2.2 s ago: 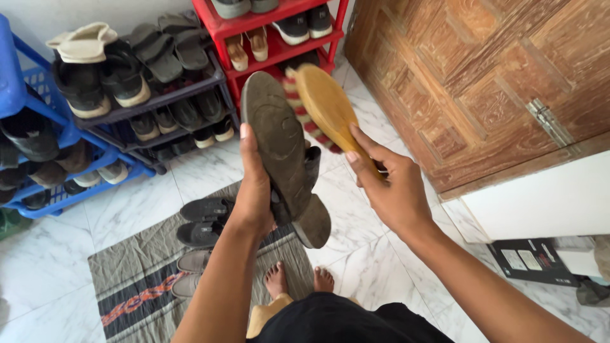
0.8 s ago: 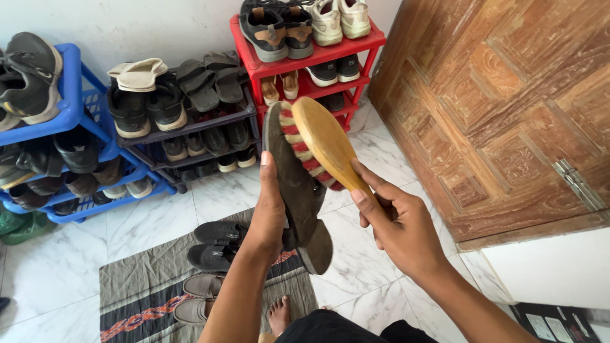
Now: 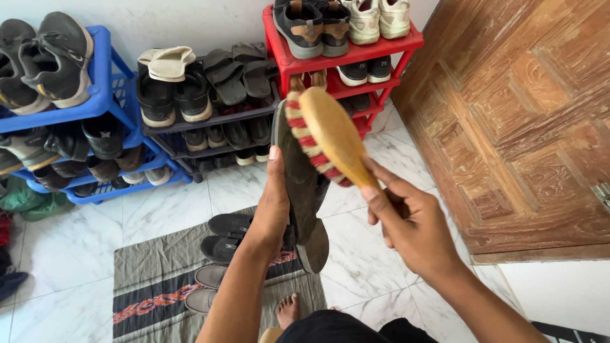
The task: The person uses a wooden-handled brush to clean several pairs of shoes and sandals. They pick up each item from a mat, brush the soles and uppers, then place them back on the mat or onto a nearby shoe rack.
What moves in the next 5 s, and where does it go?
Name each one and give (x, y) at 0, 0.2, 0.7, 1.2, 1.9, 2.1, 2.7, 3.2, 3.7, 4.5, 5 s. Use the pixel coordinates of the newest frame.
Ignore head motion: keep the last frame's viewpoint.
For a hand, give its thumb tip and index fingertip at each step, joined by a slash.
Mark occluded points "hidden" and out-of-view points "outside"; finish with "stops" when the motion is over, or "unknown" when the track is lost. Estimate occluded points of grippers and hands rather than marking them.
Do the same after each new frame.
wooden-handled shoe brush: (340, 148) (338, 146) (371, 111) (409, 93) (412, 81) (424, 98) (420, 145) (437, 156) (431, 159) (416, 122) (411, 102)
black sandal with silver strap: (302, 191) (296, 180) (326, 150) (377, 138) (377, 114) (362, 113) (343, 117) (333, 109) (329, 100) (355, 105) (373, 128)
left hand: (273, 152)/(294, 150) (263, 143)/(293, 144) (303, 116)/(325, 125) (360, 104)/(354, 115) (359, 73)/(364, 83) (330, 76)/(348, 83) (289, 95)/(334, 86) (278, 101)/(312, 78) (272, 96)/(306, 69) (303, 96)/(334, 77) (340, 110)/(366, 103)
right hand: (369, 193)/(366, 161) (357, 181)/(356, 156) (399, 145)/(390, 124) (450, 120)/(431, 100) (444, 112)/(429, 92) (442, 115)/(432, 102) (442, 172)/(434, 153) (463, 183)/(454, 164) (462, 187)/(453, 165) (448, 152)/(440, 127) (438, 140)/(429, 119)

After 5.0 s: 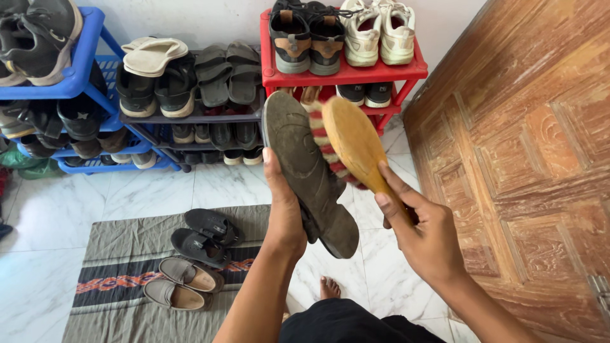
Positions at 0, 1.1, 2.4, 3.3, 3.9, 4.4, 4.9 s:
wooden-handled shoe brush: (360, 154) (386, 206) (364, 262) (370, 196) (371, 182) (354, 176) (345, 174)
black sandal with silver strap: (309, 176) (308, 179) (237, 157) (298, 145) (315, 147) (304, 139) (311, 133)
left hand: (263, 156)/(315, 143) (226, 158)/(290, 136) (164, 145)/(253, 118) (247, 128)/(306, 123) (269, 182)/(280, 189) (267, 174)/(274, 182) (280, 144)/(282, 155)
right hand: (378, 204)/(378, 176) (404, 220)/(367, 220) (390, 282)/(401, 263) (350, 208)/(355, 220) (351, 194)/(358, 199) (335, 182)/(342, 188) (331, 181)/(331, 184)

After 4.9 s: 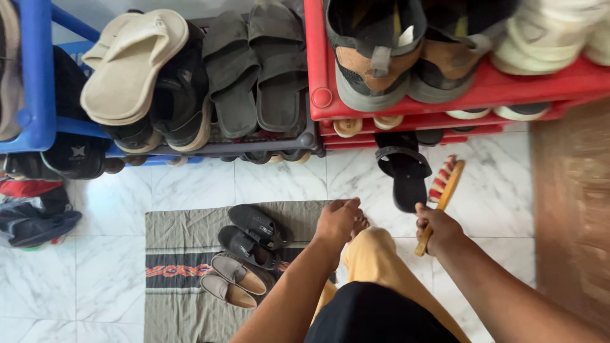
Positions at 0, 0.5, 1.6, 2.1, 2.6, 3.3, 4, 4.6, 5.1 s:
wooden-handled shoe brush: (442, 198) (435, 166) (408, 231) outside outside outside outside outside outside
black sandal with silver strap: (403, 167) (403, 154) (356, 128) stops
black sandal with silver strap: (229, 322) (229, 322) (229, 322) (229, 322) (229, 322) (229, 322) (229, 322) outside outside
left hand: (355, 201)/(357, 206) (359, 176)/(359, 182) (338, 219)/(341, 217) outside outside outside outside outside outside
right hand: (418, 205)/(419, 211) (412, 169)/(410, 170) (405, 257)/(405, 251) outside outside outside outside outside outside

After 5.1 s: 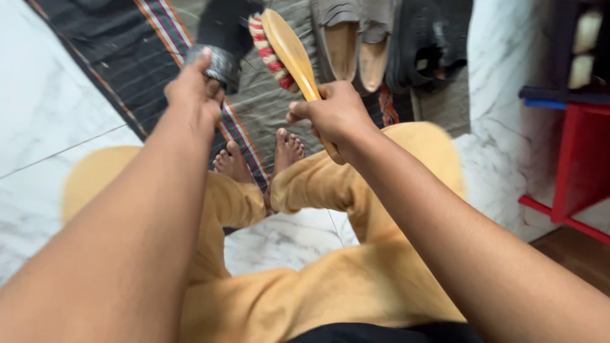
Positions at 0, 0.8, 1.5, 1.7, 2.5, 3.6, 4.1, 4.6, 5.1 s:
wooden-handled shoe brush: (295, 69) outside outside outside outside outside outside hidden outside
black sandal with silver strap: (219, 52) (347, 165) (400, 238) (412, 262) (515, 330) outside (595, 333) (573, 340) (589, 293)
left hand: (208, 54)/(204, 63) (403, 277)/(402, 237) outside outside outside unknown
right hand: (292, 107)/(295, 112) outside outside outside outside outside outside outside outside

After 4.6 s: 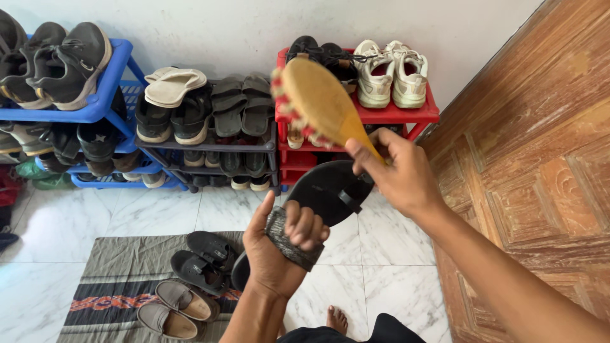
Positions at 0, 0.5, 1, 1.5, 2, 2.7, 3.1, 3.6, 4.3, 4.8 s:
wooden-handled shoe brush: (326, 110) (384, 176) (371, 158) (366, 137) (364, 138) (350, 197) (387, 174) (383, 163) (370, 207) (327, 209)
black sandal with silver strap: (303, 219) (259, 219) (294, 225) (313, 234) (315, 237) (316, 238) (304, 222) (298, 214) (294, 208) (288, 199)
left hand: (268, 193)/(284, 231) (224, 196)/(230, 232) (244, 193)/(257, 240) (276, 202)/(282, 207) (291, 213)/(301, 214) (298, 211)/(299, 210) (280, 204)/(282, 201) (269, 200)/(278, 195) (263, 196)/(273, 193) (262, 194)/(274, 195)
right hand: (344, 152)/(358, 159) (397, 207)/(419, 211) (341, 183)/(358, 184) (343, 178)/(364, 169) (359, 166)/(362, 178) (368, 233)/(390, 223) (395, 216)/(400, 221) (392, 209)/(397, 212) (389, 244)/(391, 249) (343, 236)/(362, 228)

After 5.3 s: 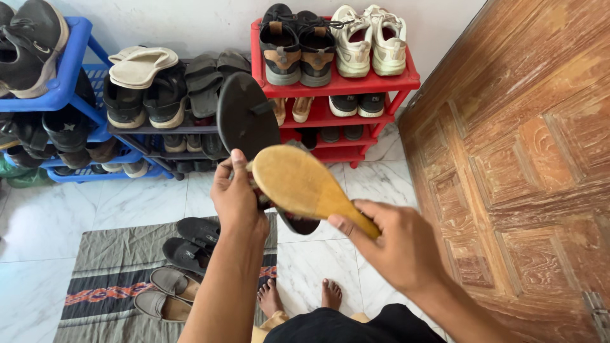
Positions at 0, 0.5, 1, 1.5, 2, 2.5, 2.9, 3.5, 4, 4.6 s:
wooden-handled shoe brush: (309, 189) (335, 205) (311, 186) (338, 209) (348, 174) (367, 146) (311, 171) (319, 113) (334, 139) (347, 137)
black sandal with silver strap: (262, 152) (243, 147) (250, 149) (221, 148) (266, 166) (302, 166) (264, 168) (290, 182) (279, 180) (275, 171)
left hand: (233, 154)/(244, 160) (208, 153)/(224, 155) (222, 162)/(236, 160) (187, 164)/(204, 161) (229, 174)/(245, 166) (264, 172)/(299, 171) (260, 172)/(284, 166) (255, 194)/(309, 197) (244, 200)/(296, 198) (240, 196)/(294, 192)
right hand: (335, 222)/(352, 218) (359, 236)/(370, 223) (329, 215)/(345, 204) (358, 241)/(372, 226) (332, 223)/(347, 209) (332, 203)/(355, 193) (323, 222)/(331, 209) (334, 144)/(339, 164) (342, 159)/(344, 179) (354, 156)/(358, 181)

